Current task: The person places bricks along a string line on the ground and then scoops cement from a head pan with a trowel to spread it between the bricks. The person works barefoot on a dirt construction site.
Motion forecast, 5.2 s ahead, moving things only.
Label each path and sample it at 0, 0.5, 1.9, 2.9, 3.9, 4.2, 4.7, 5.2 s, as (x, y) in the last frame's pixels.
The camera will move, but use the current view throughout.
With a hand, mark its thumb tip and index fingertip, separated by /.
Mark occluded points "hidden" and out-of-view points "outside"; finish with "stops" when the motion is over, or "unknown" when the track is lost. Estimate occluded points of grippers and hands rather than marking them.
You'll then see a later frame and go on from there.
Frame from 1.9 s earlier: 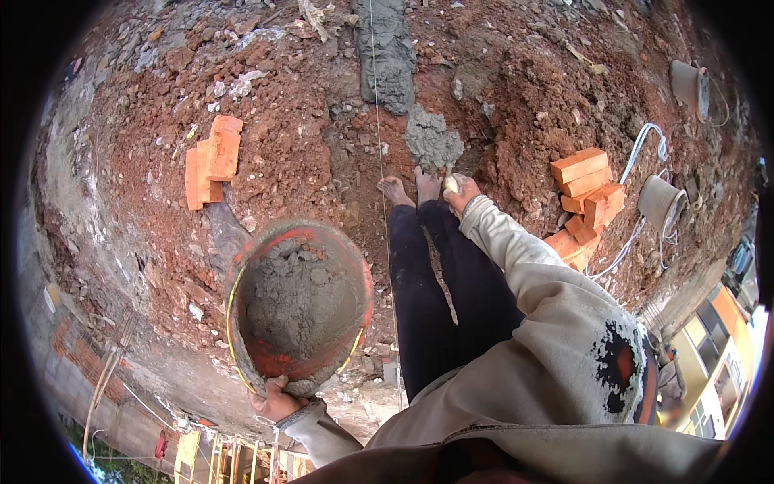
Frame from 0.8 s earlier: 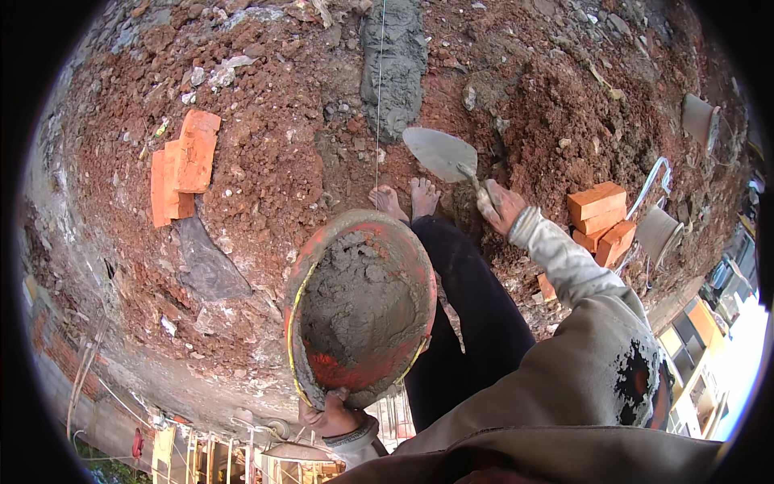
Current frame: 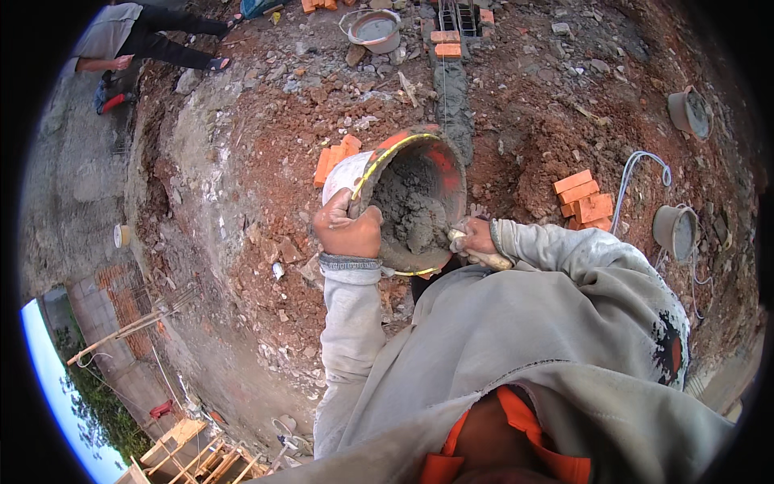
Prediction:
orange mortar bucket with yellow handle: (399, 201) (374, 240) (318, 381) (401, 325) (449, 293) (445, 294) (447, 299) (452, 293)
steel trowel with wooden handle: (450, 236) (395, 201) (371, 365) (473, 261) (467, 192) (470, 203) (466, 186) (466, 187)
left hand: (370, 214)/(368, 188) (313, 270)/(306, 253) (299, 388)/(292, 376) (375, 354)/(374, 349) (429, 326)/(428, 322) (435, 327)/(433, 325) (434, 331)/(432, 329) (440, 325)/(439, 324)
right hand: (455, 248)/(456, 250) (447, 216)/(433, 193) (387, 379)/(398, 374) (477, 287)/(487, 282) (468, 206)/(474, 205) (487, 217)/(489, 209) (474, 199)/(479, 196) (473, 202)/(480, 199)

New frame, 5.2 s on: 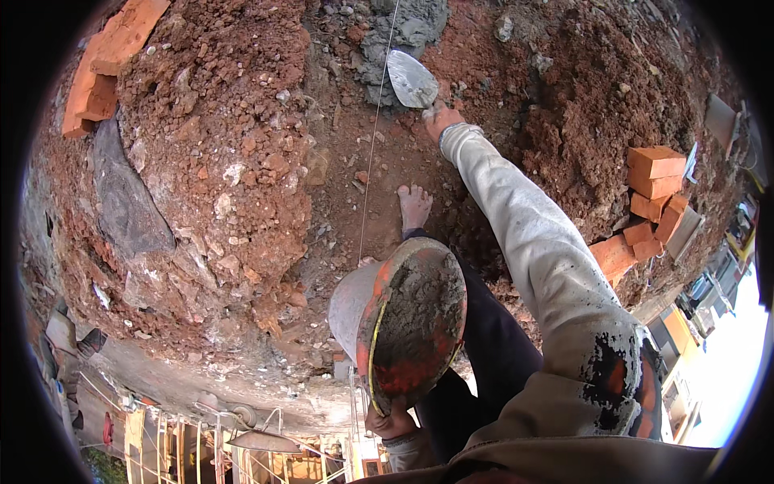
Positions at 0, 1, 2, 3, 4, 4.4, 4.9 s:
orange mortar bucket with yellow handle: (403, 319) (392, 366) hidden outside (326, 354) (353, 324) (354, 332)
steel trowel with wooden handle: (415, 83) (469, 310) outside outside (444, 140) (452, 121) (486, 95)
left hand: (398, 399)/(393, 392) (374, 430)/(370, 426) unknown
right hand: (427, 114)/(437, 107) (516, 346)/(513, 319) outside outside (425, 175)/(439, 169) (448, 169)/(462, 155) (463, 128)/(480, 123)

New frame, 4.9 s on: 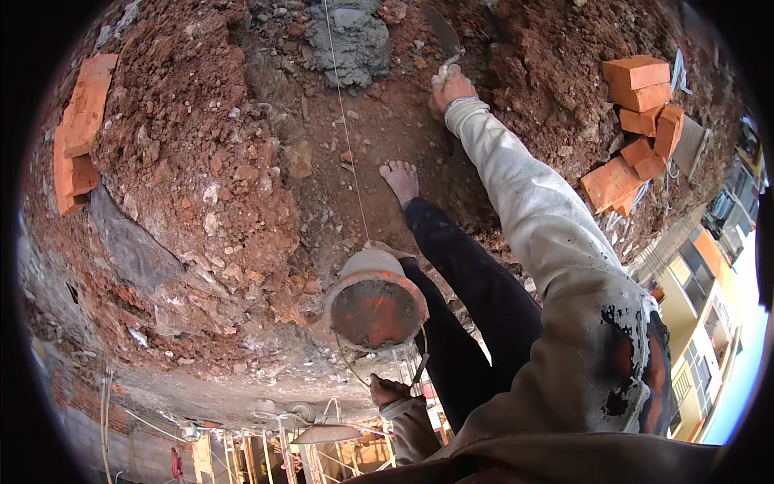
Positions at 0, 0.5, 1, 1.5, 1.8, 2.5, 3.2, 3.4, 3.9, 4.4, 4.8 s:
orange mortar bucket with yellow handle: (375, 302) (377, 288) (406, 186) (416, 156) (418, 146) hidden hidden outside outside outside (303, 424)
steel trowel with wooden handle: (446, 44) (454, 124) (454, 165) (427, 152) (424, 146) (426, 423) outside outside outside outside (382, 449)
left hand: (367, 376)/(381, 387) (393, 351)/(402, 362) (422, 232)/(420, 230) (387, 202)/(359, 204) (379, 177)/(361, 172) unknown
right hand: (432, 81)/(449, 72) (470, 184)/(475, 169) (477, 223)/(483, 199) (444, 180)/(445, 138) (441, 176)/(441, 139) (432, 437)/(421, 411) outside outside outside outside (436, 453)/(418, 446)

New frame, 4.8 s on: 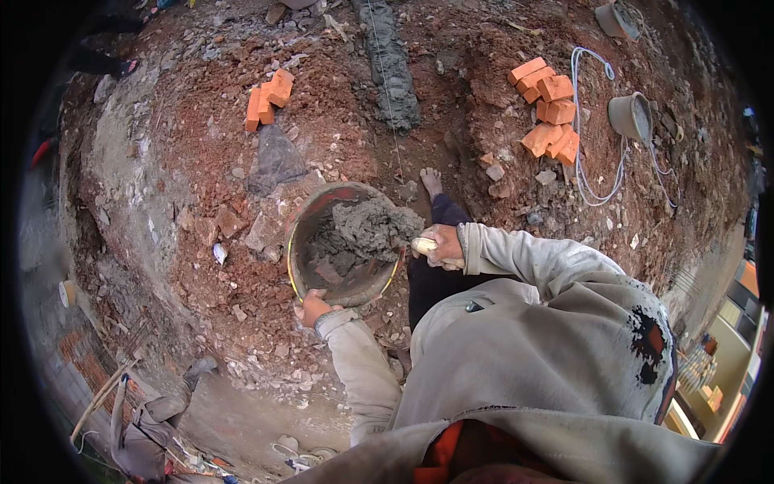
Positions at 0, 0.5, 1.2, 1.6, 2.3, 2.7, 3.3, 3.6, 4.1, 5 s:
orange mortar bucket with yellow handle: (345, 244) (304, 280) (295, 308) (297, 299) (318, 253) (304, 277) (514, 364) (515, 299) (594, 316) (399, 206)
steel trowel with wooden handle: (393, 236) (425, 146) (419, 136) (415, 141) (391, 189) (308, 209) (466, 278) (454, 261) (526, 256) (432, 225)
left hand: (318, 292)/(307, 295) (293, 322)/(291, 322) (283, 340)/(282, 343) (283, 329)/(279, 335) (306, 304)/(297, 304) (283, 331)/(262, 319) (427, 438)/(412, 452) (385, 400)/(375, 387) (543, 348)/(553, 357) (341, 250)/(325, 234)
right hand: (433, 261)/(420, 255) (429, 172)/(430, 167) (424, 150)/(430, 151) (419, 157)/(427, 155) (424, 208)/(420, 196) (371, 243)/(356, 224) (468, 295)/(463, 294) (472, 290)/(472, 270) (525, 267)/(517, 267) (457, 256)/(440, 252)

